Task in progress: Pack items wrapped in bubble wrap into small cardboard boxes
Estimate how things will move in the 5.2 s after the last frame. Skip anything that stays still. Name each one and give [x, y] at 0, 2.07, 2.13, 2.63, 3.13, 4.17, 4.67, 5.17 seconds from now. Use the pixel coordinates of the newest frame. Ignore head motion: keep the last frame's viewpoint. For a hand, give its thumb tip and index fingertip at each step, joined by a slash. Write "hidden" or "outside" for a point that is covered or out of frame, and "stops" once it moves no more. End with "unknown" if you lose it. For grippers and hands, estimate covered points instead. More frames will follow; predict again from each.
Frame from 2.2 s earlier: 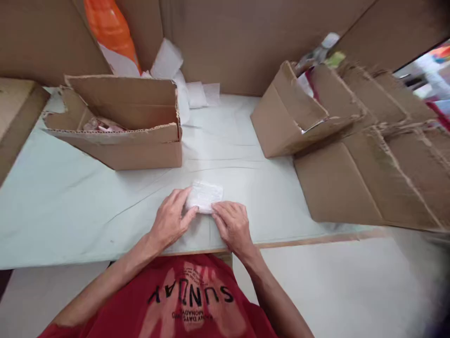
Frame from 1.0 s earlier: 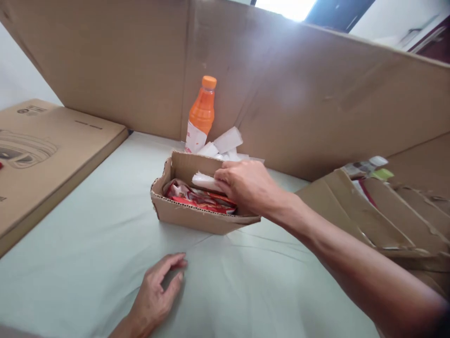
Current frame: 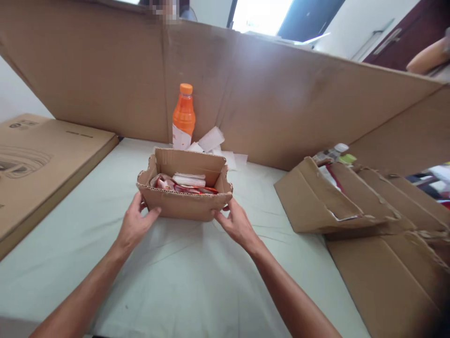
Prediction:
small cardboard box with red snack packets: [185, 190] [66, 117] [75, 124] stops
small cardboard box with white and blue snack packets: [316, 199] [316, 199] [316, 199] [316, 199] [319, 202] [201, 241] [164, 201] [163, 202]
large bubble wrap sheet: hidden [214, 170] [214, 170] [214, 170] [214, 170] [214, 170] [219, 172] [257, 201]
left hand: [159, 206]/[151, 188] [100, 159]/[62, 142] [114, 176]/[91, 159] [157, 217]/[152, 203] [221, 277]/[228, 247] [166, 280]/[162, 253] [149, 229]/[142, 220] [149, 229]/[141, 221]
right hand: [216, 213]/[216, 199] [156, 205]/[149, 193] [155, 206]/[148, 194] [200, 202]/[197, 191] [330, 204]/[326, 199] [252, 274]/[231, 262] [222, 197]/[218, 190] [262, 228]/[267, 213]

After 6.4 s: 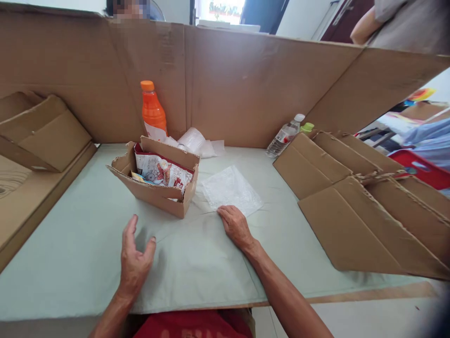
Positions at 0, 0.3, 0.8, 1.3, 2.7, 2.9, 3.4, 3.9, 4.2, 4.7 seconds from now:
small cardboard box with white and blue snack packets: [158, 178] [158, 178] [168, 168] [173, 160] stops
large bubble wrap sheet: [229, 192] [233, 197] [233, 197] [232, 195] [238, 236] [237, 236] [209, 244] [207, 243] [212, 249] [213, 242]
left hand: [151, 236]/[134, 216] [134, 204]/[109, 187] [155, 189]/[141, 176] [157, 220]/[153, 206] [210, 221]/[212, 207] [209, 222]/[209, 210] [197, 210]/[203, 199] [192, 287]/[207, 273] [196, 280]/[207, 276] [199, 257]/[205, 248]
right hand: [222, 214]/[213, 213] [221, 221]/[215, 210] [190, 189]/[193, 176] [235, 231]/[226, 217] [259, 245]/[264, 232] [256, 238]/[256, 233] [224, 266]/[217, 245] [223, 266]/[216, 261] [222, 239]/[217, 230] [223, 270]/[217, 243]

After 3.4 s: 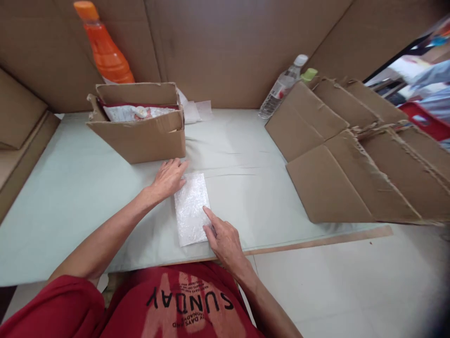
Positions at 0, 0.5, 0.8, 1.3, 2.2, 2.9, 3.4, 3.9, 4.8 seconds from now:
large bubble wrap sheet: [192, 208] [190, 208] [192, 213] [195, 207] [198, 210] [193, 200] [186, 218] [171, 148] [127, 114]
left hand: [181, 178]/[188, 167] [178, 246]/[191, 234] [180, 240]/[190, 236] [183, 221]/[190, 213] [182, 225]/[191, 207] [182, 206]/[176, 190] [180, 215]/[176, 189] [118, 146]/[90, 106] [115, 134]/[109, 106]
right hand: [209, 227]/[202, 209] [206, 227]/[201, 223] [204, 204]/[201, 196] [205, 230]/[201, 207] [204, 217]/[198, 216] [203, 211]/[196, 202] [197, 220]/[199, 190] [195, 155]/[197, 156] [148, 117]/[143, 115]

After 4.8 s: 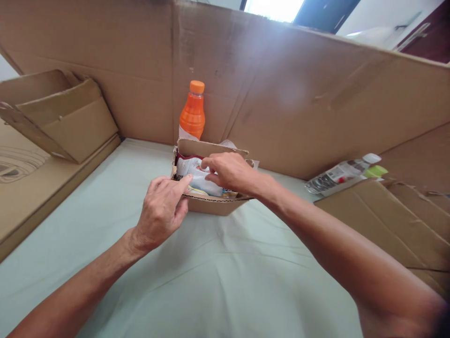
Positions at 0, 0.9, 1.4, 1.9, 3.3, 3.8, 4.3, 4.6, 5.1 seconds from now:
small cardboard box with white and blue snack packets: [213, 182] [228, 198] [164, 203] [189, 199] outside [21, 172] [52, 171] stops
small cardboard box with two red snack bags: outside outside outside outside outside outside outside outside [229, 290]
large bubble wrap sheet: [200, 178] [163, 216] [163, 216] [163, 216] hidden hidden hidden hidden hidden
left hand: [181, 195]/[195, 176] [197, 222]/[189, 191] [133, 248]/[107, 216] [146, 249]/[122, 191] [3, 236]/outside [150, 247]/[152, 226] outside outside [169, 301]/[162, 253]
right hand: [208, 176]/[202, 171] [253, 228]/[255, 219] [206, 232]/[203, 211] [203, 227]/[206, 215] [129, 224]/[119, 210] [144, 302]/[142, 283] outside outside outside/[297, 325]

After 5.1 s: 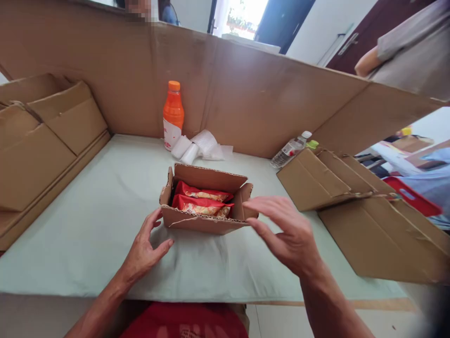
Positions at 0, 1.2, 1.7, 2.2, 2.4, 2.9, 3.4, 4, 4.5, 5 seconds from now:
small cardboard box with two red snack bags: [205, 202] [212, 170] [210, 173] [208, 176] [210, 178] [210, 174] [214, 159] [210, 161] stops
bubble wrap strip: [205, 144] [208, 144] [262, 174] [245, 199] [241, 206] [242, 199] [241, 204] [245, 205] [237, 222] [232, 227]
left hand: [170, 236]/[162, 208] [184, 198]/[179, 192] unknown
right hand: [247, 217]/[240, 209] [213, 140]/[214, 139] [251, 189]/[249, 187] [254, 200]/[251, 192] [249, 199]/[245, 193] [240, 205]/[239, 192] [230, 189]/[227, 179] [255, 203]/[250, 204] [246, 255]/[241, 255] [240, 261]/[237, 251]

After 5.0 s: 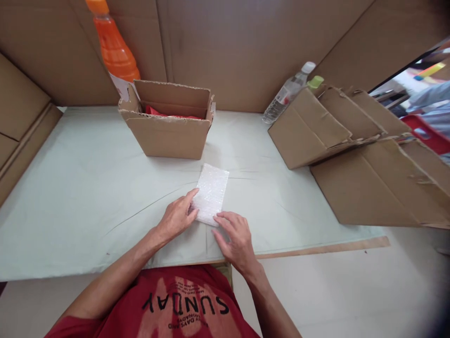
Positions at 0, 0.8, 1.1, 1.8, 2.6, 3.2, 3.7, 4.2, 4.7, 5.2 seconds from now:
small cardboard box with two red snack bags: [169, 121] [169, 121] [169, 121] [169, 121] [175, 122] [160, 168] [156, 167] [157, 157] [197, 159] [67, 137]
bubble wrap strip: [210, 194] [205, 198] [200, 207] [190, 219] [213, 203] [175, 145] [172, 178] [171, 174] [171, 174] hidden
left hand: [194, 209]/[198, 191] [194, 211]/[197, 195] [186, 220]/[192, 203] [184, 216]/[177, 193] [143, 130]/[155, 131] [121, 199]/[131, 194] [120, 198]/[131, 193] [108, 195]/[80, 170] [159, 195]/[150, 174] [82, 179]/[50, 167]
right hand: [216, 227]/[213, 218] [209, 224]/[205, 214] [211, 224]/[206, 214] [201, 225]/[198, 213] [217, 204]/[214, 205] [193, 150]/[191, 147] [189, 170]/[191, 178] [219, 162]/[217, 158] [215, 177]/[217, 177] [103, 154]/[106, 131]

